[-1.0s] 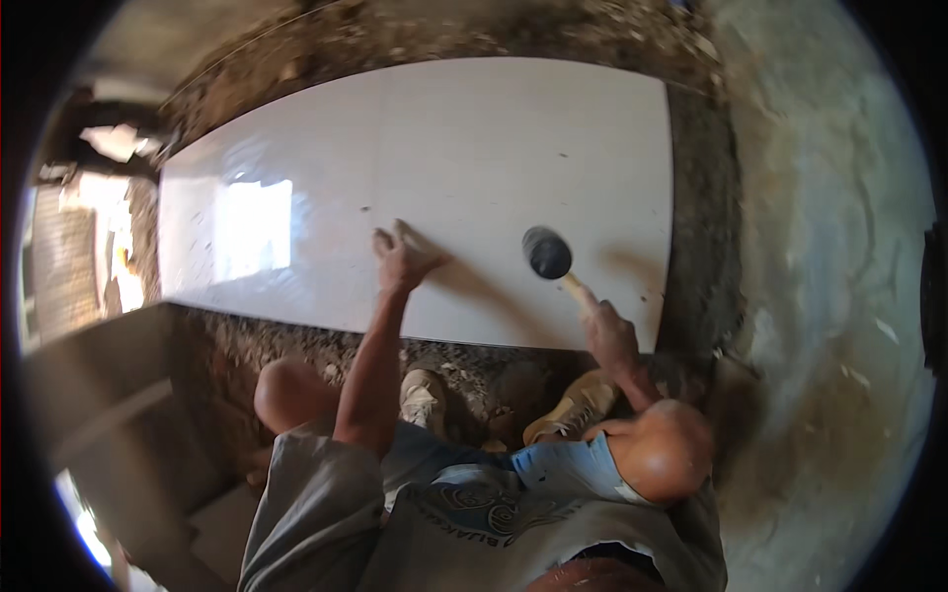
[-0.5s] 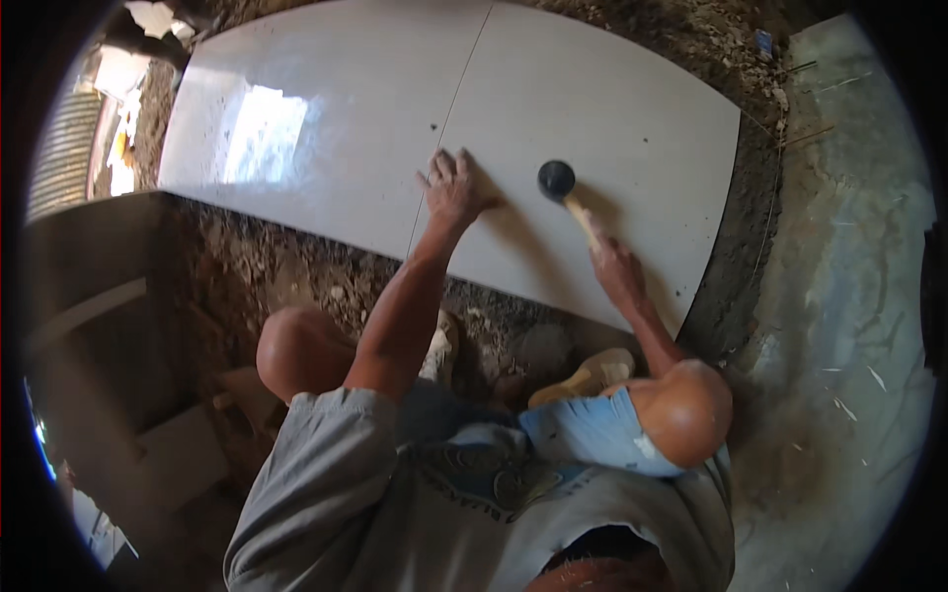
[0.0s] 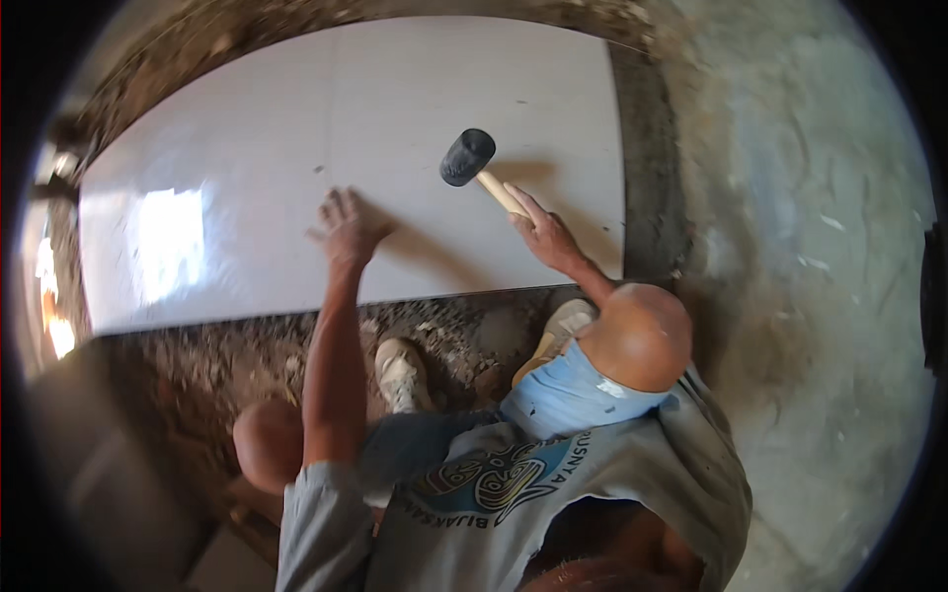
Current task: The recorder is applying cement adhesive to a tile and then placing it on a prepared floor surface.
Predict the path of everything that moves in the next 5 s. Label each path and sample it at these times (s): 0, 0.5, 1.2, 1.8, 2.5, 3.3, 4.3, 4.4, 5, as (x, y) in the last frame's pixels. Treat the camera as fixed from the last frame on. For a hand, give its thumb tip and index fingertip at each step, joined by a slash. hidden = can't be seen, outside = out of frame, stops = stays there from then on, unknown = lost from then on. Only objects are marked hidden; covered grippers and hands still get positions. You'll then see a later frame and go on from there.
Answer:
black rubber mallet with wooden handle: (484, 176) (644, 188) (654, 196) (475, 166) (439, 158) (638, 179) (682, 158) (669, 165) (670, 168)
left hand: (392, 229)/(343, 188) (376, 259)/(336, 194) (372, 259)/(323, 201) (384, 248)/(334, 196) (394, 245)/(330, 202) (338, 242)/(318, 185) (331, 220)/(320, 165) stops
right hand: (515, 214)/(516, 180) (653, 206)/(651, 199) (613, 184)/(612, 171) (512, 198)/(498, 166) (477, 179)/(458, 145) (641, 184)/(643, 180) (668, 164)/(670, 157) (659, 166)/(660, 157) (670, 170)/(669, 163)

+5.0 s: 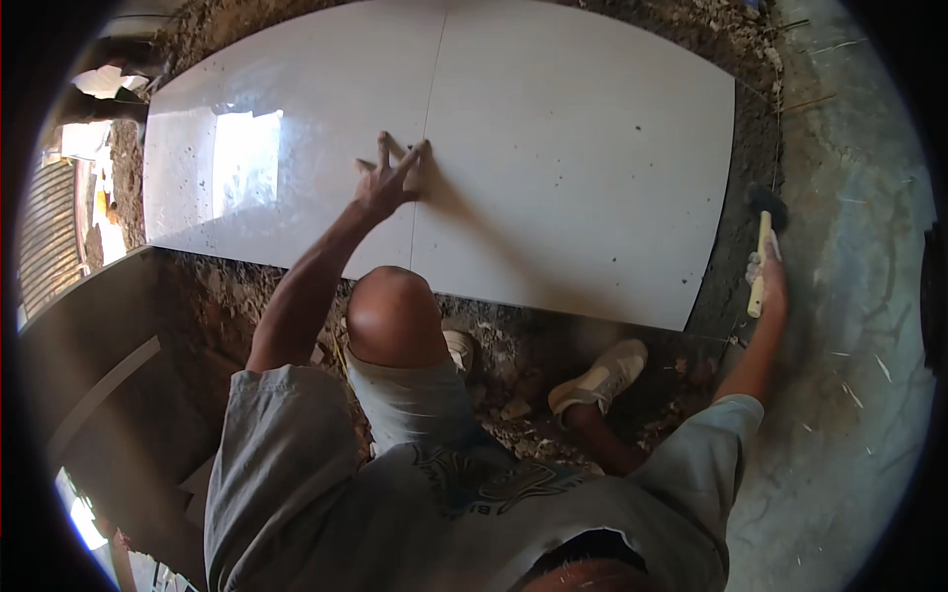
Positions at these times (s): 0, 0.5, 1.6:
black rubber mallet with wooden handle: (764, 231) (762, 247) (751, 214)
right hand: (764, 234)/(765, 225) (759, 248)/(760, 239) (747, 220)/(754, 209)

